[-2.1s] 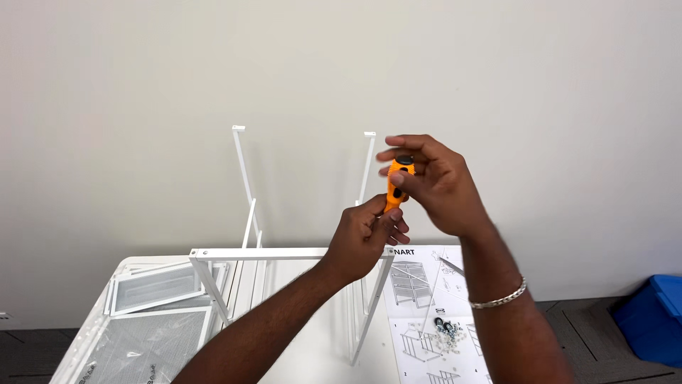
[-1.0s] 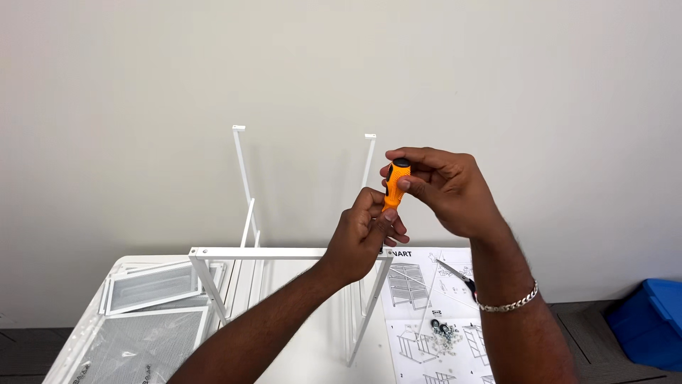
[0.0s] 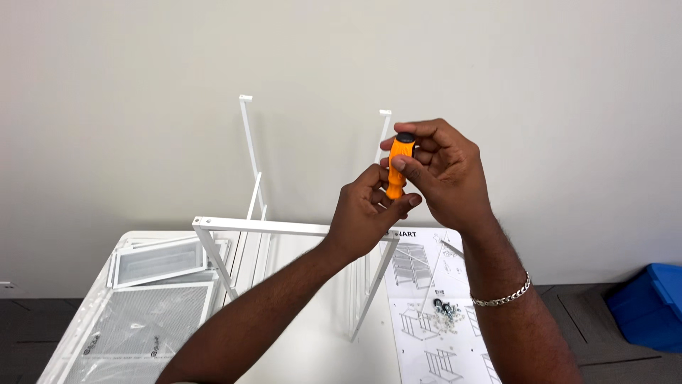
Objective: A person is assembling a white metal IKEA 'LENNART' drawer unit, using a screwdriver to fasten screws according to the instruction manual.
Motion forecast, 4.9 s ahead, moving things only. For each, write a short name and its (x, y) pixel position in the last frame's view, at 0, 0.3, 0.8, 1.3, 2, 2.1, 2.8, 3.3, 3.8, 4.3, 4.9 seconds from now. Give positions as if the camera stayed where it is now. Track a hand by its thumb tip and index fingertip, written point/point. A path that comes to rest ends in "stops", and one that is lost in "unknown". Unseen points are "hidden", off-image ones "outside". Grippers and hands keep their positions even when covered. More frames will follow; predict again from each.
orange and black screwdriver: (397, 176) (412, 166) (494, 191) (473, 305) (440, 318) (440, 319) (444, 316) (443, 312) (432, 295) (417, 283) (408, 336)
white metal drawer unit frame: (304, 235) (304, 235) (314, 226) (347, 234) (323, 252) (321, 253) (308, 245) stops
white metal crossbar: hidden hidden hidden (341, 242) (341, 242) (341, 242) (341, 242) (341, 242) (324, 247) (315, 234) (360, 282)
left hand: (417, 198)/(403, 183) (407, 191)/(406, 178) (395, 231)/(392, 234) (387, 231)/(385, 234) (361, 247)/(359, 246) (360, 248)/(358, 246) (369, 342)/(369, 337) (298, 283)/(294, 271) (292, 286)/(289, 286) (277, 256)/(273, 251) (296, 339)/(295, 325)
right hand: (397, 160)/(397, 131) (430, 137)/(424, 112) (513, 158)/(501, 147) (462, 307)/(468, 310) (437, 320)/(439, 315) (436, 321)/(438, 315) (442, 321)/(444, 319) (437, 312)/(439, 311) (422, 293)/(423, 293) (405, 284)/(406, 283) (376, 356)/(374, 328)

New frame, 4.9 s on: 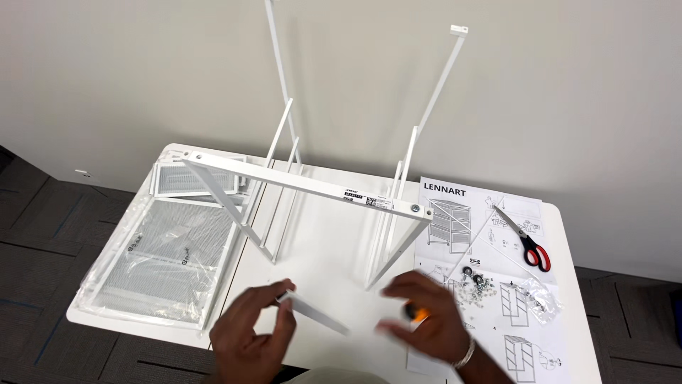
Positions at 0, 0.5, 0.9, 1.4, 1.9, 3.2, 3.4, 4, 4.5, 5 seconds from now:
orange and black screwdriver: (418, 314) (549, 246) (504, 84) (478, 63) (520, 101) (510, 241) (510, 240) (520, 242) (519, 160) (486, 127)
white metal drawer unit frame: (328, 190) (328, 190) (328, 190) (328, 185) (325, 190) (315, 207) (316, 207) (322, 208) (322, 208) (321, 199)
white metal crossbar: (312, 313) (534, 234) (492, 94) (468, 75) (515, 103) (497, 240) (499, 242) (528, 228) (541, 165) (496, 133)
left hand: (285, 298)/(286, 284) (198, 220)/(115, 207) (189, 145)/(164, 137) (208, 152)/(206, 150) (185, 105)/(186, 105) (243, 52)/(252, 51) (240, 49)/(253, 43) outside (384, 152)/(391, 145) (436, 56)/(455, 34)
right hand: (377, 325)/(381, 296) (490, 240)/(516, 223) (472, 76)/(487, 63) (453, 53)/(458, 47) (488, 91)/(501, 77) (459, 243)/(496, 226) (465, 241)/(496, 225) (538, 180)/(524, 197) (511, 118)/(502, 111) (475, 87)/(470, 76)

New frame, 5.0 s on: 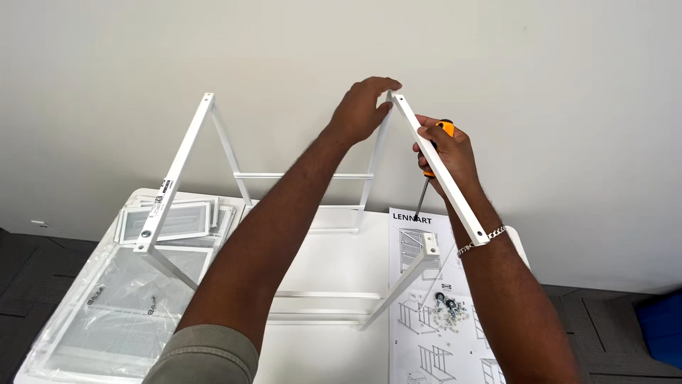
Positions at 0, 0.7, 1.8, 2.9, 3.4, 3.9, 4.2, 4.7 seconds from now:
orange and black screwdriver: (433, 162) (424, 139) (422, 135) (421, 138) (411, 119) (428, 162) (448, 202) (418, 246)
white metal crossbar: (439, 169) (418, 160) (413, 161) (413, 170) (410, 184) (379, 226) (334, 241) (279, 226)
left hand: (387, 103)/(401, 84) (387, 106)/(403, 81) (432, 259)/(427, 247) (435, 252)/(431, 235) (427, 273)/(425, 260) (331, 332)/(324, 327) (217, 307)/(218, 300) (132, 218)/(138, 218)
right hand: (418, 129)/(416, 119) (404, 123)/(407, 116) (404, 124)/(406, 116) (404, 130)/(403, 124) (400, 87)/(395, 96) (418, 132)/(416, 139) (440, 174)/(442, 184) (404, 233)/(407, 230)

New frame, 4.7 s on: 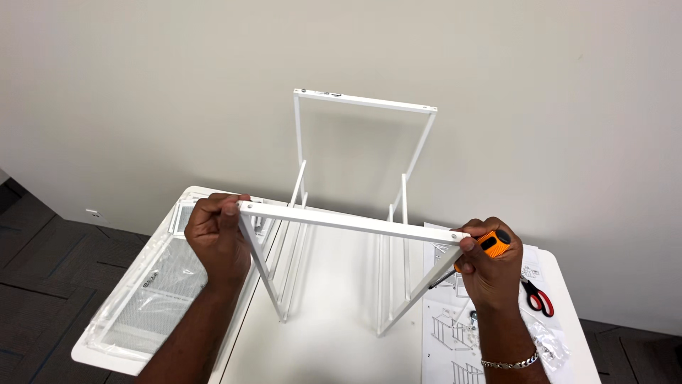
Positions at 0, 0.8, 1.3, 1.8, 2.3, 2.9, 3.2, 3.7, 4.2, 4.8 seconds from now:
orange and black screwdriver: (480, 252) (521, 296) (528, 352) (499, 374) (500, 382) (512, 278) (521, 198) (505, 203) (470, 243) (527, 202)
white metal drawer unit frame: (346, 229) (347, 212) stops
white metal crossbar: (352, 222) (331, 217) stops
left hand: (230, 204)/(231, 205) (224, 238)/(198, 223) (459, 344)/(463, 339) (474, 327)/(473, 322) (480, 324)/(479, 319) (552, 343)/(561, 340) (451, 227)/(452, 225) (432, 225)/(441, 227) (433, 225)/(441, 232) (444, 225)/(445, 226)
right hand: (466, 238)/(468, 236) (510, 261)/(504, 265) (515, 331)/(513, 332) (487, 355)/(485, 357) (493, 354)/(490, 356) (527, 257)/(509, 248) (541, 165)/(527, 146) (525, 165)/(503, 142) (456, 230)/(453, 211) (571, 175)/(534, 150)

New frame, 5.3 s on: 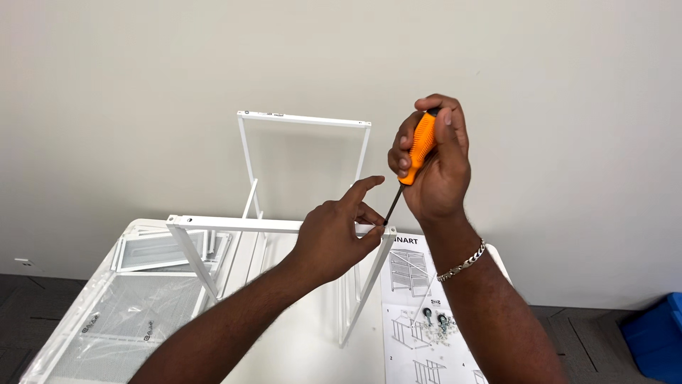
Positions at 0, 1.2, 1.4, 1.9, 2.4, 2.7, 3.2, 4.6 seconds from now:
orange and black screwdriver: (413, 162) (399, 163) (389, 164) (387, 170) (394, 169) (391, 169) (396, 168) (396, 175)
left hand: (375, 233)/(380, 182) (385, 228)/(383, 215) (382, 230)/(380, 217) (380, 230)/(386, 219) (387, 229)/(387, 216) (385, 228)/(390, 210) (386, 228)/(389, 214) (382, 229)/(389, 216)
right hand: (449, 112)/(423, 104) (426, 116)/(395, 105) (397, 123)/(377, 105) (395, 133)/(386, 110) (397, 128)/(406, 122) (397, 136)/(400, 122) (413, 128)/(393, 113) (382, 144)/(392, 122)

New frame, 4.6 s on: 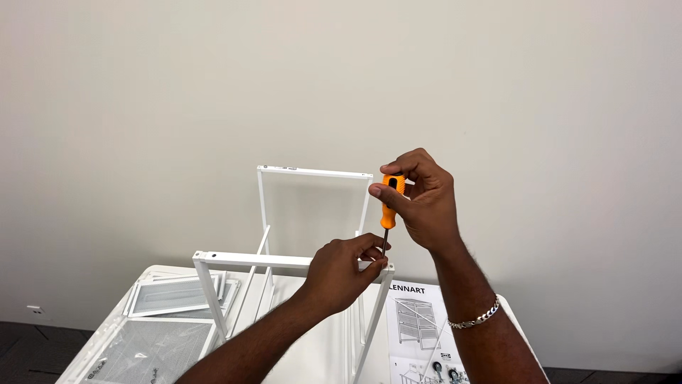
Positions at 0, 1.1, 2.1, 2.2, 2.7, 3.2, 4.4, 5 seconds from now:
left hand: (379, 262)/(386, 250) (377, 262)/(384, 249) (396, 218)/(391, 196) (400, 215)/(395, 197) (389, 212)/(400, 207) (389, 213)/(406, 209) (401, 223)/(394, 213) (396, 221)/(400, 210)
right hand: (376, 188)/(384, 170) (383, 188)/(389, 166) (391, 185)/(394, 165) (386, 187)/(394, 167) (390, 193)/(392, 169) (400, 185)/(408, 173) (406, 183)/(398, 161) (399, 186)/(401, 167)

